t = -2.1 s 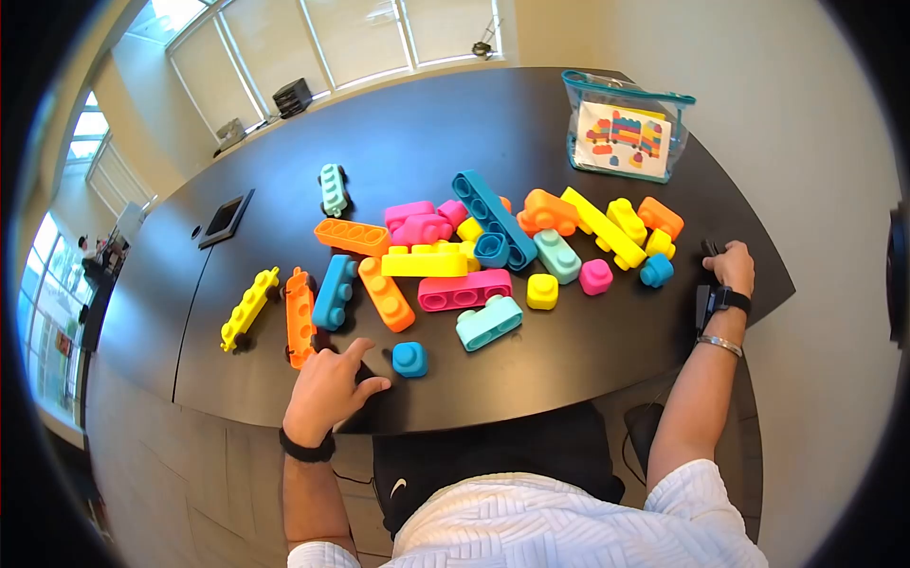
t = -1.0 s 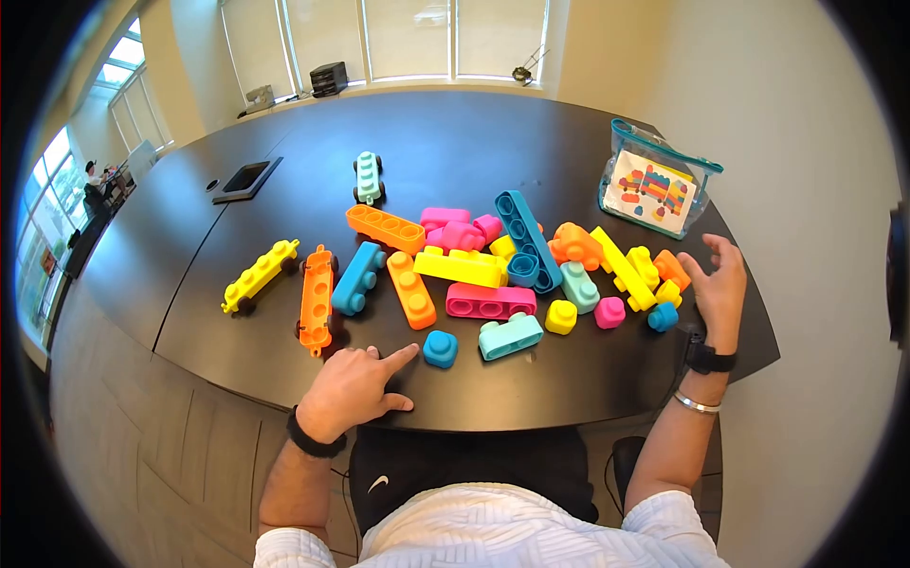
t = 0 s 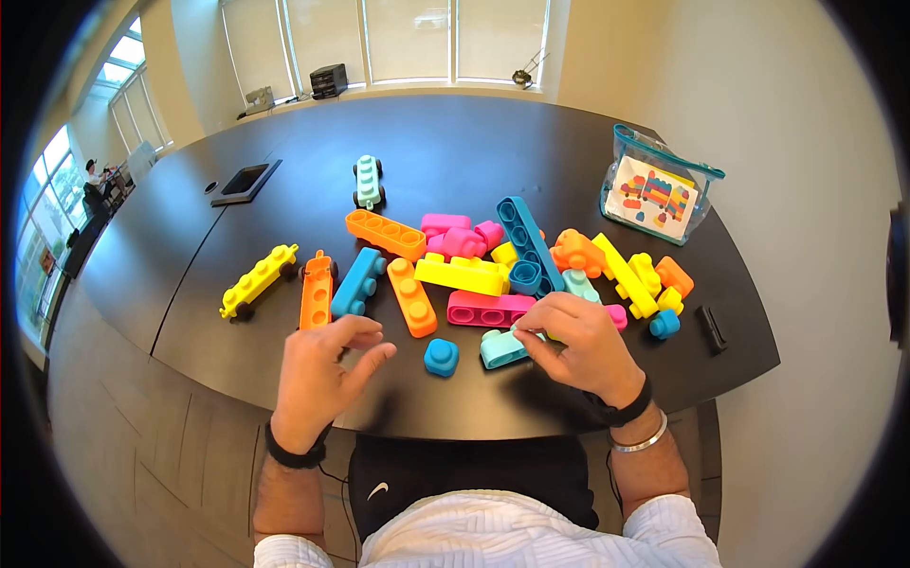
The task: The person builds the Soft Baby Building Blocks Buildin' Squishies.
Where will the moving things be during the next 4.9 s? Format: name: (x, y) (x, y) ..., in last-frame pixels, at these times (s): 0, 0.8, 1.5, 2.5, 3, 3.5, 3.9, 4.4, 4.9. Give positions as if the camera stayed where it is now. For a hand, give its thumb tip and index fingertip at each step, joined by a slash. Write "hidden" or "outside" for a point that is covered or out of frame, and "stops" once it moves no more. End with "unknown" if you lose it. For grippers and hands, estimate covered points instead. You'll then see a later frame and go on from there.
mint green wheeled base: (368, 182) (368, 182) (368, 182) (368, 182) (355, 179) (321, 164) (440, 330) (446, 405) (449, 404)
left hand: (389, 348)/(374, 325) (259, 285)/(255, 290) (335, 279)/(326, 265) (375, 183)/(348, 161) (364, 193)/(337, 180) (304, 152)/(302, 164) (380, 372)/(400, 307) (406, 431)/(421, 382) (408, 431)/(420, 383)
right hand: (522, 331)/(525, 323) (517, 333)/(521, 328) (567, 414)/(573, 412) (546, 431)/(560, 426) (547, 431)/(556, 426) (543, 432)/(555, 424) (535, 429)/(549, 422) (536, 430)/(546, 425) (538, 439)/(545, 433)

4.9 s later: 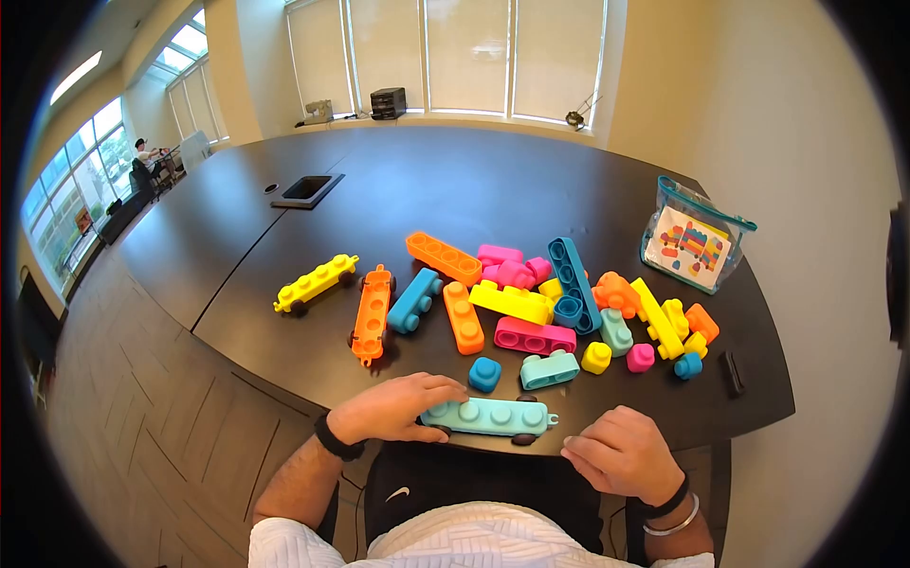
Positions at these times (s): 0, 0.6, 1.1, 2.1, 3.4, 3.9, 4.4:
mint green wheeled base: (486, 416) (488, 416) (488, 416) (478, 427) (518, 426) (569, 421) (514, 427)
orange four-stud block: (444, 257) (444, 257) (454, 243) (482, 408) (519, 408) (569, 404) (518, 410)
small blue single-stud block: (485, 373) (485, 373) (485, 373) (485, 373) (485, 373) (481, 372) (469, 401)
left hand: (444, 437)/(463, 394) (450, 291)/(472, 261) (442, 252)/(476, 221) (441, 428)/(441, 387) (462, 373)/(471, 362) (463, 376)/(493, 355) (451, 408)/(479, 383)
right hand: (565, 451)/(572, 446) (617, 408)/(637, 403) (620, 406)/(635, 399) (521, 437)/(509, 386) (548, 419)/(553, 391) (623, 380)/(633, 367) (552, 421)/(557, 404)

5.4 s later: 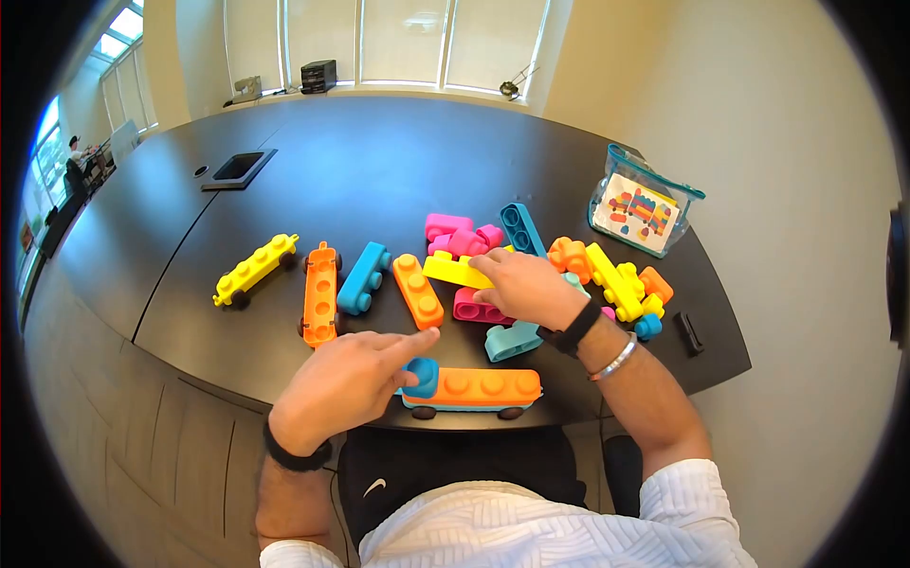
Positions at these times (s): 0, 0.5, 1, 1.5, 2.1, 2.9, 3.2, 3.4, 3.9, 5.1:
yellow three-stud block: (464, 271) (485, 320) (482, 376) (471, 380) (481, 380) (485, 380) (485, 380) (482, 381) (480, 382) (487, 396)
pink two-stud block: (448, 224) (448, 224) (448, 224) (448, 224) (448, 224) (448, 224) (448, 224) (448, 224) (454, 225) (544, 261)
pink two-stud block: (465, 240) (465, 240) (465, 240) (465, 240) (465, 240) (465, 240) (465, 240) (465, 240) (458, 240) (601, 294)
left hand: (403, 377)/(425, 338) (413, 388)/(418, 354) (407, 388)/(411, 366) (404, 386)/(408, 364) (414, 388)/(421, 362) (434, 393)/(429, 363) (439, 395)/(429, 361) (425, 385)/(430, 349) (440, 230)/(472, 219) (543, 308)/(568, 257)
right hand: (474, 296)/(477, 262) (518, 343)/(519, 311) (499, 402)/(504, 368) (483, 419)/(457, 353) (488, 413)/(469, 355) (498, 401)/(485, 358) (498, 399)/(485, 357) (493, 401)/(482, 358) (497, 401)/(480, 363) (588, 328)/(614, 283)

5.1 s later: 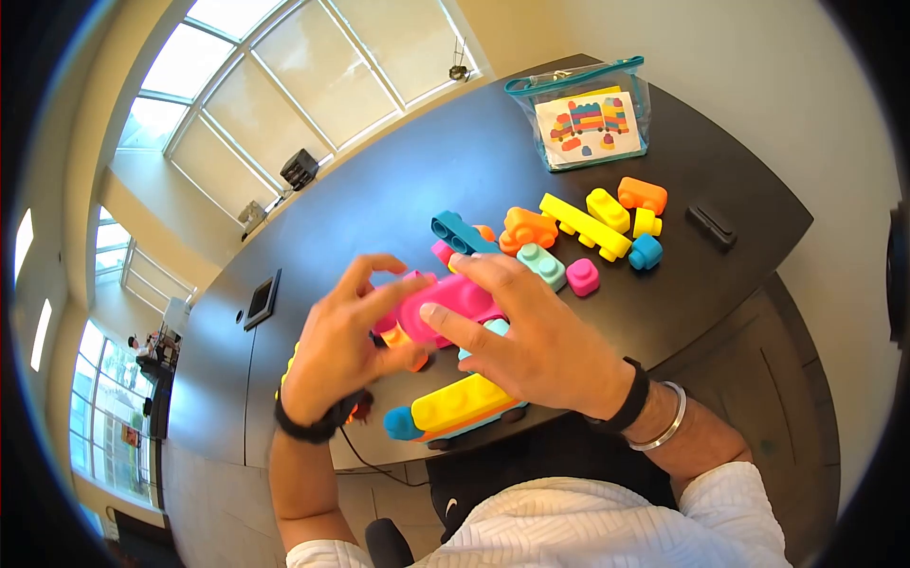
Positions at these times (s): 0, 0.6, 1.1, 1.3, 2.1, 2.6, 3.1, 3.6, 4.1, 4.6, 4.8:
pink two-stud block: (394, 301) (377, 421) (395, 419) (399, 417) (401, 418) (384, 427) stops
pink two-stud block: (451, 308) (454, 389) (453, 394) (454, 395) (453, 396) (453, 392) (434, 409) stops
teal four-stud block: (473, 244) (473, 244) (473, 244) (473, 244) (473, 244) (473, 244) (473, 244) (475, 238) (406, 354) (422, 393) (428, 393)
left hand: (425, 339)/(422, 280) (396, 438)/(373, 392) (406, 433)/(405, 385) (431, 441)/(403, 395) (444, 437)/(406, 386) (368, 384)/(351, 358) (347, 390)/(326, 367) (333, 405)/(308, 383) (356, 422)/(309, 386) (380, 432)/(367, 399) (390, 438)/(371, 398)
right hand: (462, 345)/(428, 305) (473, 409)/(430, 374) (474, 413)/(432, 379) (478, 414)/(430, 376) (475, 416)/(435, 370) (476, 422)/(438, 370) (510, 305)/(503, 284) (494, 271)/(494, 247) (437, 347)/(453, 316) (434, 412)/(423, 352) (449, 415)/(431, 358)

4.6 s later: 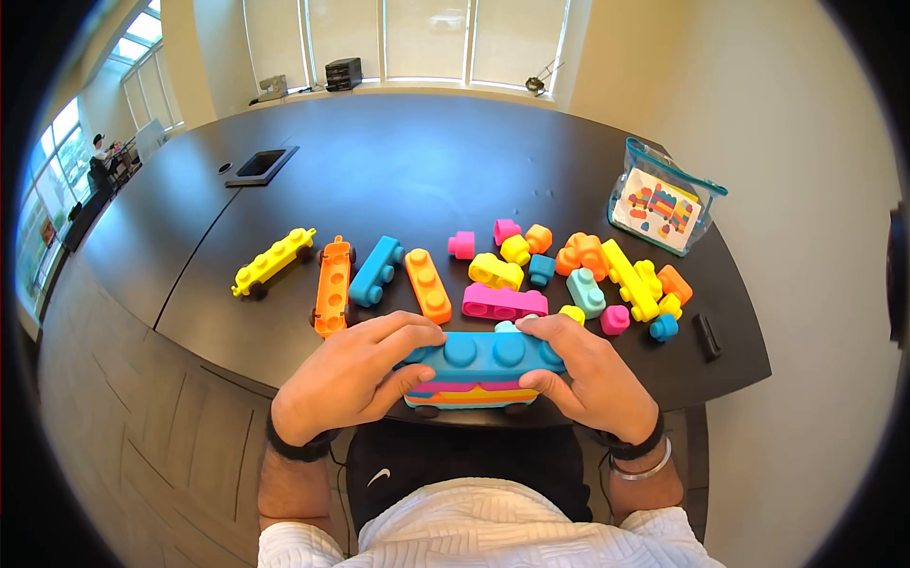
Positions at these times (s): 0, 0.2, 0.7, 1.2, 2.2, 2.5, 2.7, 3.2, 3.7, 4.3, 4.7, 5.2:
mint green wheeled base: (471, 406) (471, 406) (471, 406) (471, 406) (471, 406) (471, 406) (471, 406) (471, 406) (533, 403) (514, 320) (455, 196) (443, 221)
orange four-stud block: (471, 400) (471, 400) (471, 400) (471, 400) (471, 400) (471, 400) (471, 400) (471, 400) (537, 396) (518, 305) (457, 185) (448, 212)
yellow three-stud block: (485, 395) (485, 395) (485, 395) (485, 395) (485, 395) (485, 395) (485, 395) (485, 395) (557, 390) (540, 292) (470, 173) (460, 198)
pink two-stud block: (446, 386) (446, 386) (446, 386) (446, 386) (446, 386) (446, 386) (446, 386) (446, 386) (519, 384) (467, 266) (426, 155) (421, 183)
pink two-stud block: (506, 385) (506, 385) (506, 385) (506, 385) (506, 385) (506, 385) (506, 385) (506, 385) (586, 382) (565, 271) (488, 160) (476, 183)
teal four-stud block: (482, 355) (479, 357) (482, 359) (541, 357) (541, 357) (541, 357) (541, 357) (545, 357) (533, 356) (514, 232) (456, 136) (447, 163)
small orange single-stud block: (537, 239) (537, 239) (537, 239) (537, 239) (525, 239) (524, 193) (498, 206) (497, 346) (475, 342) (422, 190) (408, 112) (399, 148)
left hand: (431, 381)/(438, 338) (428, 391)/(438, 339) (432, 402)/(444, 337) (440, 405)/(454, 313) (530, 245)/(542, 231) (534, 202)/(554, 189) (509, 217)/(539, 193) (507, 376)/(548, 315) (490, 401)/(511, 309) (475, 283)/(487, 225) (427, 166)/(424, 143) (420, 198)/(418, 173)
right hand: (516, 379)/(528, 316) (513, 388)/(520, 325) (520, 394)/(526, 321) (604, 380)/(619, 318) (769, 308)/(775, 315) (770, 306)/(776, 315) (735, 299)/(744, 305) (603, 366)/(608, 342) (602, 373)/(608, 341) (705, 327)/(725, 297) (693, 331)/(706, 299) (663, 330)/(671, 298)

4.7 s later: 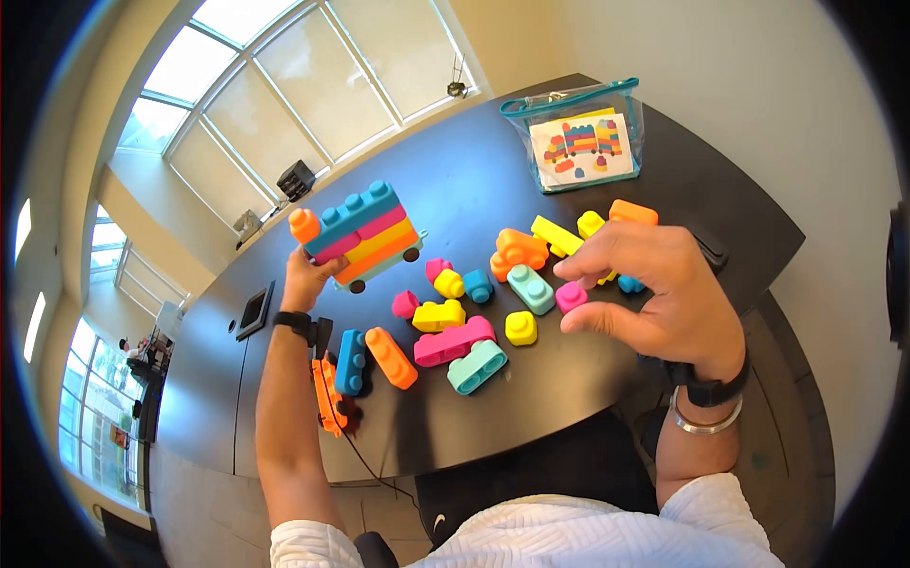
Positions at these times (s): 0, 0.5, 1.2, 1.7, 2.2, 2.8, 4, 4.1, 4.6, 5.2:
mint green wheeled base: (381, 266) (393, 287) stops
orange four-stud block: (377, 256) (391, 277) stops
small blue single-stud block: (328, 266) (341, 273) (357, 283) stops
yellow three-stud block: (380, 240) (394, 260) stops
pink two-stud block: (337, 250) (356, 268) stops
pink two-stud block: (381, 223) (394, 242) stops
teal four-stud block: (350, 219) (365, 240) stops
small orange single-stud block: (304, 226) (324, 251) stops
orange wheeled base: (327, 395) (327, 395) (327, 395) (327, 395) (326, 381) (406, 419) (466, 353) (444, 398) (464, 429) (452, 410)
blue three-stud block: (350, 362) (350, 362) (350, 362) (350, 362) (350, 362) (350, 362) (350, 362) (350, 362) (349, 359) (371, 407)
left hand: (342, 258)/(332, 240) (361, 281)/(352, 260) (355, 410)/(301, 335) (308, 393)/(281, 368) (352, 414)/(334, 381) (334, 418)/(353, 400) (433, 448)/(423, 435) (389, 433)/(373, 410) (368, 413)/(355, 373) (349, 431)/(338, 405)
right hand: (563, 323)/(568, 271) (532, 334)/(534, 289) (531, 263)/(533, 239) (580, 199)/(587, 171) (517, 263)/(521, 238) (454, 404)/(414, 356) (427, 399)/(439, 284) (437, 401)/(389, 364) (447, 430)/(415, 415) (444, 422)/(405, 375)

